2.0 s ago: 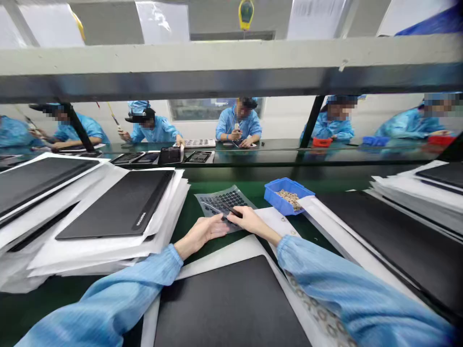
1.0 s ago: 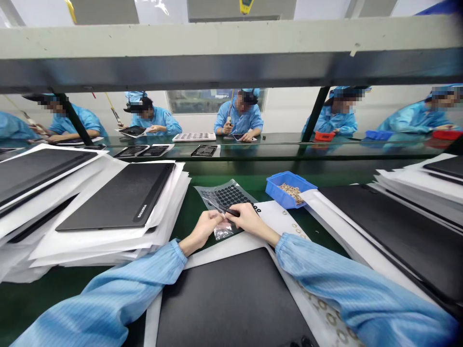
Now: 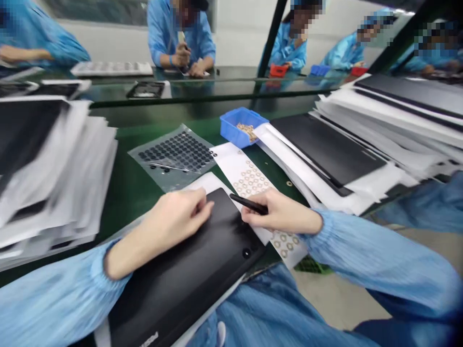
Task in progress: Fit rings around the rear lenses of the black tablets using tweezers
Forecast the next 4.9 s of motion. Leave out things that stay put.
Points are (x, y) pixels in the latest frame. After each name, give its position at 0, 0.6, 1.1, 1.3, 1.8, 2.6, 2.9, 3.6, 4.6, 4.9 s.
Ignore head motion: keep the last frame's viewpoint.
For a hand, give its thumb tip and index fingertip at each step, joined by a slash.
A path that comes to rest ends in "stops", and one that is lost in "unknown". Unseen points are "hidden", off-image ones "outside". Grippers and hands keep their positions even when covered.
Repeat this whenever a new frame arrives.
black tweezers: (249, 203) (263, 230) (262, 235) (264, 234) (304, 242) (312, 253) (311, 250) (309, 249) (307, 246) (307, 245)
left hand: (207, 204)/(195, 212) (234, 239)/(225, 248) (233, 239)/(223, 249) (235, 241)/(227, 249) (236, 254)/(254, 248) (239, 254)/(255, 251) (241, 255)/(255, 251) (242, 256)/(254, 252) (237, 253)/(252, 251) (238, 251)/(246, 248)
right hand: (245, 217)/(246, 222) (262, 244)/(262, 250) (260, 245)/(269, 251) (258, 241)/(266, 248) (297, 232)/(280, 246) (274, 246)/(276, 244) (274, 241)/(278, 245) (272, 240)/(277, 245) (270, 242)/(272, 242) (276, 243)/(278, 249)

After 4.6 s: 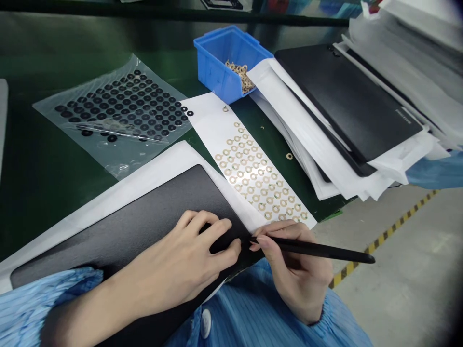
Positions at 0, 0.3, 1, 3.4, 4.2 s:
black tweezers: (313, 249) (315, 250) (131, 137) (447, 132) (446, 146)
stack of black tablets and foam sheets: (336, 133) (336, 133) (336, 133) (336, 133) (317, 135)
left hand: (219, 251)/(238, 245) (220, 250)/(230, 242) (215, 262)/(217, 250) unknown
right hand: (262, 237)/(266, 241) (270, 242)/(273, 254) (109, 157)/(129, 161) (417, 119)/(371, 147) (438, 130)/(407, 159)

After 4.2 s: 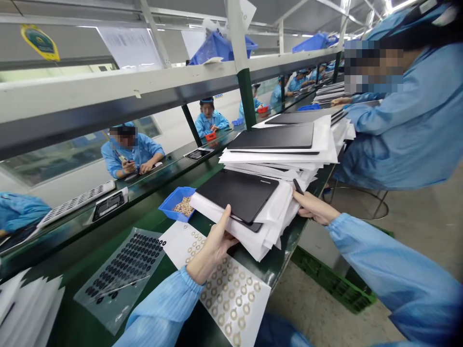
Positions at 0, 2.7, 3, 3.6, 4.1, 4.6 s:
black tweezers: (298, 188) outside (201, 237) (200, 228) (187, 274) (197, 277)
black tablet on foam sheet: (237, 193) hidden outside outside stops
stack of black tablets and foam sheets: (242, 214) hidden outside stops
right hand: (283, 186)/(297, 200) outside (192, 221)/(200, 242) (188, 233)/(198, 234) (175, 266)/(188, 276) (182, 278)/(198, 283)

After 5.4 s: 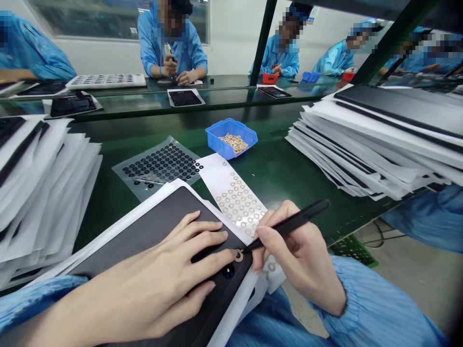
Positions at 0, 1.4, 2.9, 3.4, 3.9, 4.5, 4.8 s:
black tweezers: (287, 227) (266, 110) (150, 172) (150, 170) (154, 170) (239, 223) (248, 222)
gold adhesive ring: (238, 255) (241, 130) hidden hidden hidden hidden hidden
left hand: (203, 275)/(242, 259) (207, 242)/(214, 207) (142, 182)/(132, 199) (147, 175)/(150, 183) (150, 179)/(153, 184) unknown
right hand: (259, 227)/(267, 238) (252, 116)/(256, 119) (149, 180)/(152, 184) (146, 177)/(148, 181) (151, 177)/(155, 182) (232, 245)/(241, 251) (237, 251)/(246, 252)

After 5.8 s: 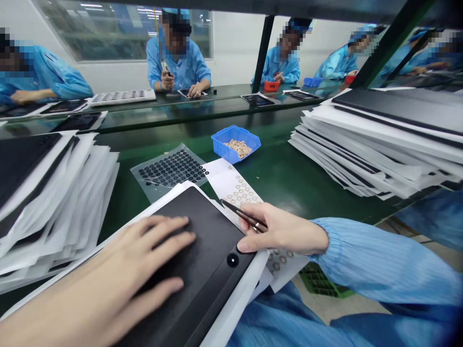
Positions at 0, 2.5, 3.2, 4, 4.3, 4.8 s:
black tweezers: (244, 217) (256, 167) (254, 162) (252, 210) (253, 213) (255, 215)
right hand: (235, 253)/(250, 231) (243, 160)/(245, 173) (242, 162)/(247, 166) (234, 212)/(244, 224) (235, 214)/(244, 224) (236, 217)/(244, 227)

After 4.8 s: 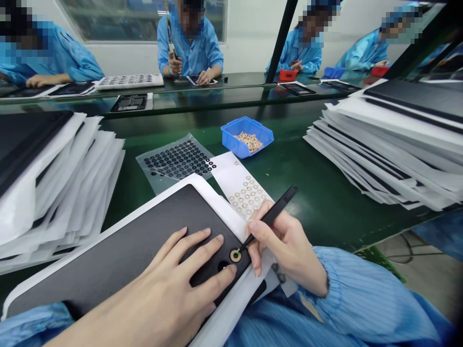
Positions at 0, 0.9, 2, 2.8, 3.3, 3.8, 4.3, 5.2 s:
black tweezers: (269, 218) (288, 225) (264, 115) (161, 166) (157, 166) (158, 168) (162, 159) (158, 171)
left hand: (214, 293)/(236, 271) (231, 286)/(239, 255) (163, 173)/(161, 177) (149, 175)/(144, 174) (157, 170)/(157, 170) (158, 172)/(159, 173) (160, 172)/(160, 173) (159, 171)/(158, 169)
right hand: (247, 219)/(254, 229) (258, 232)/(259, 239) (257, 118)/(259, 119) (158, 171)/(165, 173) (157, 169)/(156, 170) (153, 172)/(158, 177) (160, 166)/(165, 174) (160, 174)/(152, 174)

